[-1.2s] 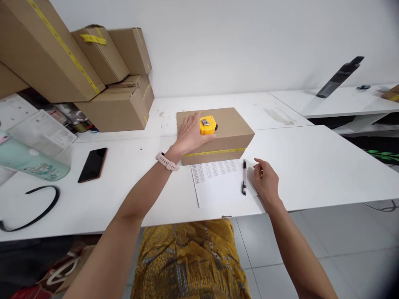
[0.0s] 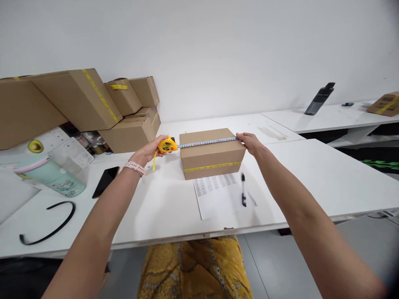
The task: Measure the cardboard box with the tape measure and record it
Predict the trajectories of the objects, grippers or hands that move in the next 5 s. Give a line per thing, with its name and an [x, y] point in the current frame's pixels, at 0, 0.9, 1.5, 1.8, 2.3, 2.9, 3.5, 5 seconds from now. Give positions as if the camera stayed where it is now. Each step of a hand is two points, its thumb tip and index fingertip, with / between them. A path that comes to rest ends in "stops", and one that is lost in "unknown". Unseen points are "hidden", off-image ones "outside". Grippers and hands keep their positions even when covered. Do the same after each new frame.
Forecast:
yellow tape measure: [168, 146] [202, 199] [227, 174] [230, 175] [180, 182] [171, 152] [213, 194] [220, 219]
cardboard box with yellow tape: [211, 153] [211, 153] [211, 153] [211, 153] [211, 153] [209, 144] [208, 142] [208, 146]
left hand: [172, 137]/[173, 143] [206, 190]/[208, 189] [233, 159]/[231, 168] [239, 161]/[234, 169] [189, 183]/[181, 175] [180, 146]/[174, 145] [220, 190]/[214, 185] [232, 229]/[222, 206]
right hand: [233, 135]/[239, 139] [221, 125]/[226, 130] unknown

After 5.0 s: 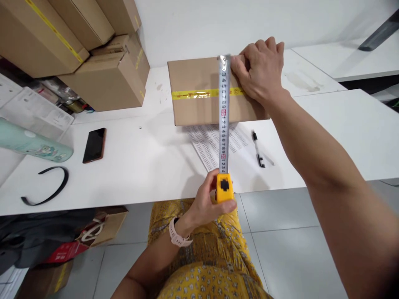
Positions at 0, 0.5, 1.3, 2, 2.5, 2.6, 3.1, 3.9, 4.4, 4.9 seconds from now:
yellow tape measure: [224, 189] [228, 207] [220, 156] [215, 119] [216, 187] [213, 191] [211, 184] [206, 82] stops
cardboard box with yellow tape: [217, 91] [195, 106] [227, 98] stops
black and clear pen: [257, 148] [257, 148] [257, 148] [257, 148] [257, 148] [257, 148] [257, 148] [263, 158] [280, 150] [243, 147]
paper sheet with written numbers: [231, 149] [231, 149] [227, 160] [226, 158] [228, 155] stops
left hand: [238, 200]/[228, 174] [237, 225]/[231, 189] unknown
right hand: [234, 55]/[226, 61] [232, 110]/[232, 98] [248, 142]/[247, 147] [255, 168]/[257, 177] [320, 155]/[307, 137] [316, 156]/[297, 153] [238, 177]/[233, 186] [256, 161]/[260, 149] [289, 155]/[277, 143] [257, 135]/[239, 146]

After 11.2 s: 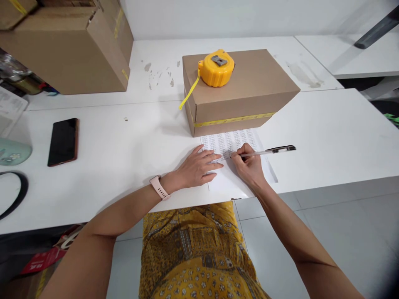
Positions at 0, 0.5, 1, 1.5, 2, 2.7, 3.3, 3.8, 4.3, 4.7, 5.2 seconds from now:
yellow tape measure: [217, 68] [217, 68] [217, 68] [238, 66] [252, 138] [153, 77] [166, 76] [250, 163] [267, 123] [280, 129] [249, 180]
black and clear pen: [264, 152] [278, 157] [279, 153] [284, 158] stops
left hand: [214, 173]/[222, 167] [215, 173]/[221, 167] [201, 96]/[203, 74] [250, 74]/[239, 57] [265, 135]/[258, 133] [159, 53]/[163, 66] [173, 54]/[176, 67] [309, 176]/[268, 155] [331, 104]/[284, 113] [320, 123]/[268, 120] [273, 205]/[255, 166]
right hand: [233, 154]/[239, 159] [239, 149]/[245, 155] [280, 143]/[274, 134] [293, 140]/[287, 134] [301, 126]/[267, 147] [275, 66]/[279, 66] [271, 67]/[272, 73] [256, 37]/[257, 48] [231, 48]/[235, 56] [250, 16]/[245, 36] [367, 78]/[317, 87]

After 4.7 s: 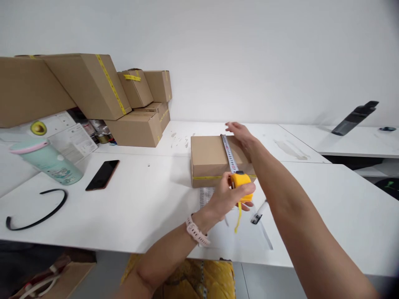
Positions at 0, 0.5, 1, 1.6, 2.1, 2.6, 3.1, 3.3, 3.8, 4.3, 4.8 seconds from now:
yellow tape measure: [242, 187] [221, 222] [199, 225] [180, 189] [177, 168] [204, 229] [213, 234] [216, 233] [219, 238] [184, 224] [172, 202]
cardboard box with yellow tape: [219, 161] [219, 161] [219, 161] [221, 169] [224, 163] [225, 163] [224, 162] [224, 162] [225, 163] [225, 163] [230, 185]
left hand: [259, 186]/[239, 180] [234, 247]/[229, 214] [209, 227]/[204, 217] [187, 188]/[182, 183] [185, 165]/[180, 160] [214, 230]/[211, 217] [226, 235]/[217, 224] [229, 237]/[219, 224] [235, 260]/[221, 229] [197, 242]/[184, 204] [179, 205]/[177, 190]
right hand: [231, 124]/[231, 130] [297, 163]/[275, 163] [256, 195]/[258, 180] [263, 173]/[258, 168] [256, 146]/[263, 140] [239, 142]/[240, 144] [239, 143]/[229, 131] [238, 143]/[226, 135] [239, 144]/[227, 140] [239, 145]/[231, 140] [287, 180]/[288, 165]

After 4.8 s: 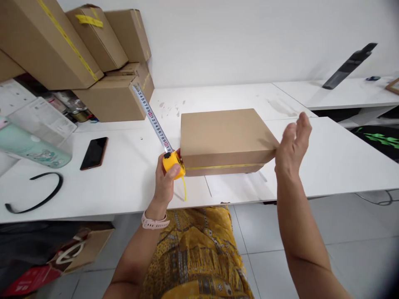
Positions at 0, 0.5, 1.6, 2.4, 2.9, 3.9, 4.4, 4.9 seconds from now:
yellow tape measure: [173, 164] [177, 147] [200, 147] [199, 117] stops
cardboard box with yellow tape: [227, 142] [216, 123] [217, 126] stops
black and clear pen: [255, 163] [255, 163] [255, 163] [303, 172] [249, 166] [248, 159] stops
left hand: [181, 163]/[177, 154] [186, 147]/[176, 140] [213, 160]/[198, 126] [234, 198]/[229, 181] [227, 208]/[223, 182] [227, 205]/[226, 180] stops
right hand: [282, 125]/[283, 114] [258, 110]/[249, 117] [260, 143]/[259, 146] [291, 165]/[292, 166] [224, 161]/[228, 163] [224, 162]/[230, 167] stops

